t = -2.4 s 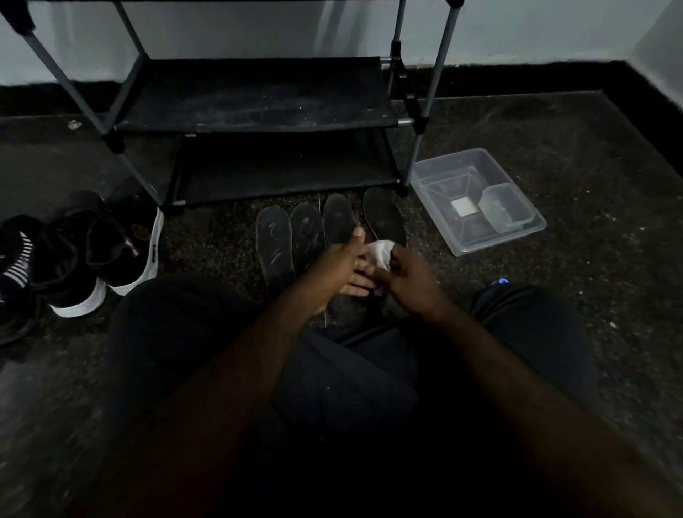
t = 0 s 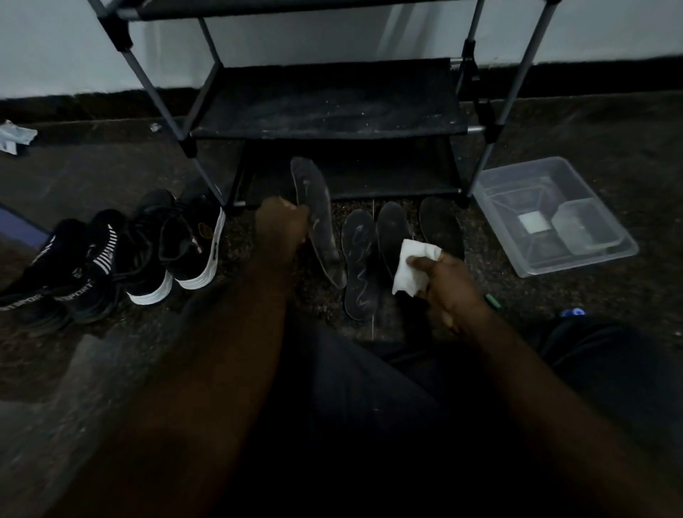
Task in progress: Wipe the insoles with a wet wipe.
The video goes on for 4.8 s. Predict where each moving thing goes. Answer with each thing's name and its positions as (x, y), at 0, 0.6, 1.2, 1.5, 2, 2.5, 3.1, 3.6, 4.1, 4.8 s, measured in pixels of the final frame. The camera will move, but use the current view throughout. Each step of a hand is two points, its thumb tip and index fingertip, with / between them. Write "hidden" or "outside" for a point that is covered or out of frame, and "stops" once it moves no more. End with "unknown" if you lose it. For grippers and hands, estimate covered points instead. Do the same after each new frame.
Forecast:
dark insole with white scribbles: (319, 221) (360, 252) (337, 214) (329, 204) (310, 199) (312, 199) (308, 198) (310, 197) (319, 218) (333, 218)
white wet wipe: (414, 265) (415, 271) (447, 248) (384, 256) (356, 301) (385, 274) (389, 270) (426, 256) (390, 274) (381, 302)
left hand: (309, 209)/(308, 220) (318, 208)/(368, 211) (319, 217)/(376, 222) (318, 214)/(375, 217) (297, 211)/(359, 219) (299, 211)/(362, 217) (295, 209)/(356, 211) (304, 210)/(361, 210) (306, 211)/(368, 220) (308, 214)/(372, 217)
right hand: (407, 259)/(407, 251) (406, 267)/(401, 268) (440, 244)/(431, 239) (383, 262)/(379, 245) (355, 304)/(339, 297) (387, 279)/(374, 276) (386, 274)/(378, 274) (413, 256)/(403, 254) (386, 276)/(381, 264) (376, 305)/(367, 300)

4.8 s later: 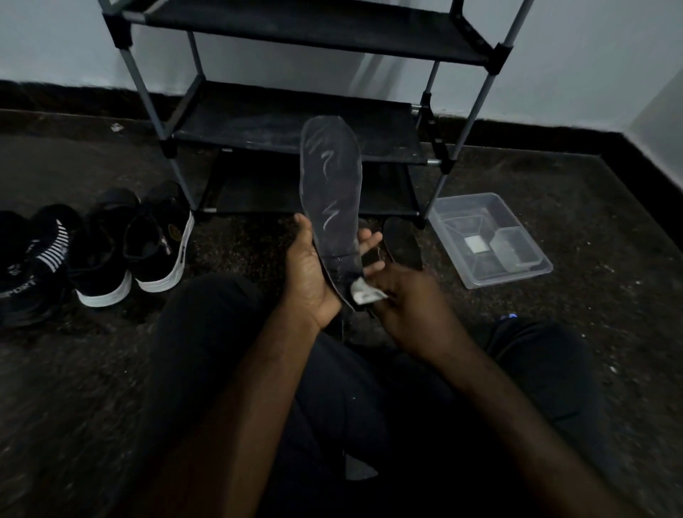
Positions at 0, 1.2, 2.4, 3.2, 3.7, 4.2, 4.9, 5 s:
dark insole with white scribbles: (333, 214) (337, 211) (344, 214) (347, 218) (349, 213) (339, 217) (334, 213) (332, 211)
white wet wipe: (366, 292) (380, 245) (379, 235) (366, 242) (347, 257) (346, 272) (343, 289) (364, 277)
left hand: (304, 212)/(360, 219) (314, 213)/(371, 223) (317, 218)/(369, 223) (320, 217)/(375, 226) (321, 216)/(381, 229) (313, 216)/(372, 227) (307, 215)/(365, 222) (303, 213)/(363, 221)
right hand: (361, 294)/(353, 290) (381, 251)/(371, 239) (389, 246)/(381, 232) (373, 251)/(360, 245) (350, 265)/(339, 262) (347, 273)/(339, 272) (347, 281)/(337, 278) (368, 267)/(360, 263)

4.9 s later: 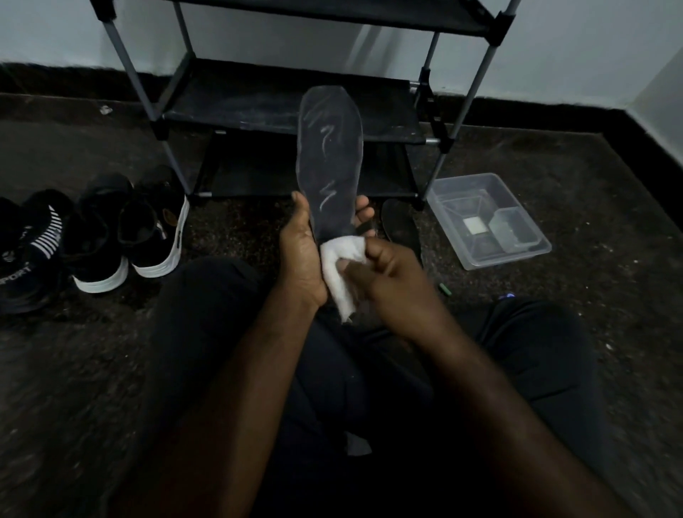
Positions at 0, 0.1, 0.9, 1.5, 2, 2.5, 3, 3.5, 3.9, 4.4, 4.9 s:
dark insole with white scribbles: (331, 192) (329, 191) (337, 191) (328, 205) (339, 200) (336, 204) (346, 210) (348, 214) (344, 215) (343, 218) (338, 219)
white wet wipe: (340, 269) (362, 257) (399, 248) (348, 280) (363, 238) (350, 253) (347, 257) (358, 253) (398, 261) (368, 251) (353, 258)
left hand: (304, 194)/(363, 202) (299, 193)/(361, 200) (311, 191)/(364, 195) (301, 189)/(368, 206) (314, 191)/(377, 202) (316, 192)/(373, 205) (318, 195)/(380, 210) (319, 197)/(382, 209) (319, 194)/(373, 196) (311, 193)/(369, 202) (308, 194)/(368, 205)
right hand: (345, 261)/(334, 259) (366, 247)/(357, 243) (396, 233)/(387, 230) (341, 274)/(341, 287) (369, 246)/(360, 239) (347, 249)/(344, 257) (347, 258)/(345, 268) (361, 257)/(357, 259) (396, 243)/(384, 240) (374, 255)/(368, 242) (350, 262)/(350, 264)

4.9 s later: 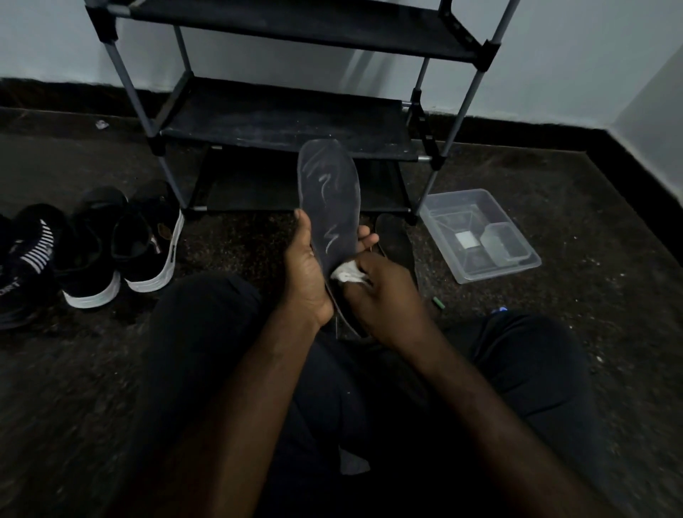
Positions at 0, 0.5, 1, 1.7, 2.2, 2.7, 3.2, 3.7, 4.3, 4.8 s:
dark insole with white scribbles: (334, 235) (335, 237) (341, 240) (348, 242) (345, 243) (349, 248) (345, 228) (338, 235) (343, 242) (343, 246)
white wet wipe: (349, 273) (349, 278) (375, 259) (368, 263) (356, 280) (351, 236) (335, 246) (337, 281) (355, 279) (405, 271)
left hand: (304, 211)/(364, 222) (307, 212)/(367, 226) (309, 210)/(379, 228) (317, 214)/(383, 232) (311, 214)/(373, 228) (316, 217)/(372, 225) (312, 215)/(366, 227) (304, 210)/(363, 219) (316, 215)/(368, 227) (313, 209)/(379, 235)
right hand: (346, 278)/(345, 280) (342, 281)/(338, 285) (369, 264)/(367, 266) (361, 264)/(354, 261) (353, 284)/(339, 283) (348, 241)/(340, 242) (335, 253)/(321, 244) (336, 288)/(324, 275) (351, 277)/(346, 271) (398, 258)/(384, 254)

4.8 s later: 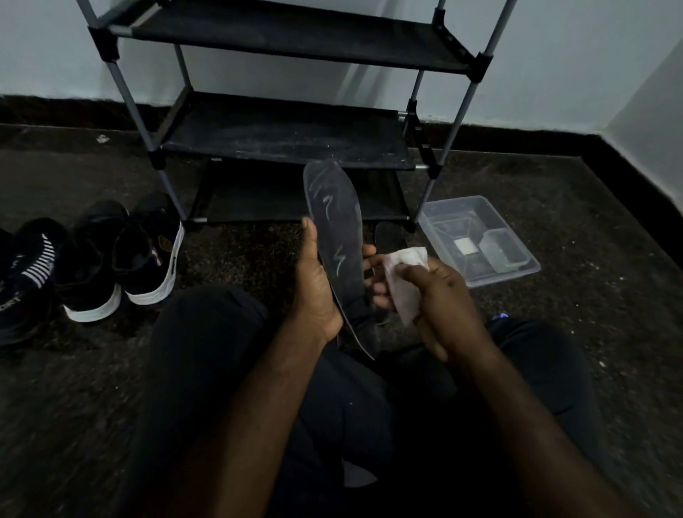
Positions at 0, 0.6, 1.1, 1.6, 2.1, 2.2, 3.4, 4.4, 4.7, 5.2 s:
white wet wipe: (404, 280) (351, 292) (357, 291) (340, 299) (356, 289) (339, 302) (337, 303) (388, 265) (336, 296) (353, 279)
left hand: (313, 220)/(378, 245) (315, 223)/(373, 236) (311, 222)/(369, 235) (306, 222)/(368, 236) (306, 224)/(366, 236) (303, 223)/(363, 236) (307, 220)/(370, 238) (318, 216)/(367, 234) (320, 221)/(376, 238) (319, 222)/(370, 230)
right hand: (398, 267)/(384, 263) (354, 296)/(345, 281) (355, 294)/(350, 283) (341, 307)/(336, 291) (357, 291)/(350, 277) (341, 309)/(333, 293) (338, 311)/(327, 294) (383, 258)/(373, 253) (344, 302)/(334, 288) (360, 286)/(353, 276)

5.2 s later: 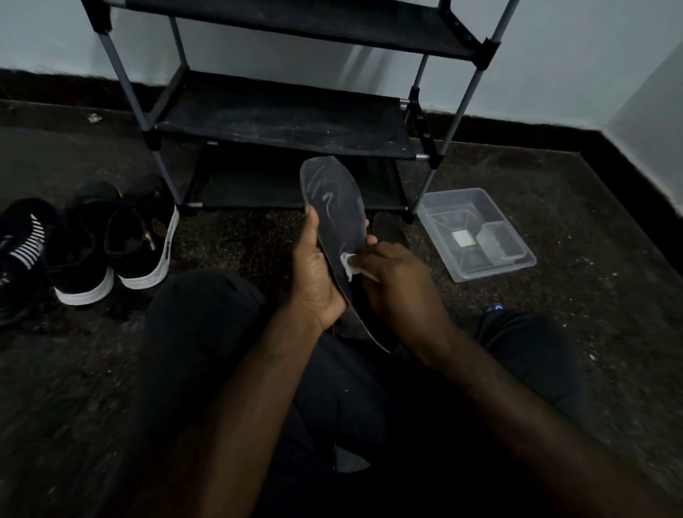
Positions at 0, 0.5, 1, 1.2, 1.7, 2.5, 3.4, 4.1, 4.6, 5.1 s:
white wet wipe: (352, 266) (345, 273) (338, 283) (360, 267) (330, 282) (349, 256) (345, 261) (351, 252) (331, 263) (353, 250)
left hand: (319, 207)/(370, 217) (318, 204)/(368, 219) (312, 205)/(367, 223) (312, 205)/(367, 220) (309, 207)/(365, 224) (309, 204)/(359, 212) (309, 207)/(367, 224) (303, 208)/(359, 219) (295, 209)/(362, 219) (307, 211)/(368, 223)
right hand: (358, 273)/(351, 263) (348, 280)/(340, 271) (343, 290)/(334, 279) (366, 271)/(356, 261) (333, 295)/(326, 284) (354, 257)/(347, 252) (347, 264)/(341, 260) (356, 250)/(348, 243) (331, 268)/(323, 255) (357, 250)/(350, 245)

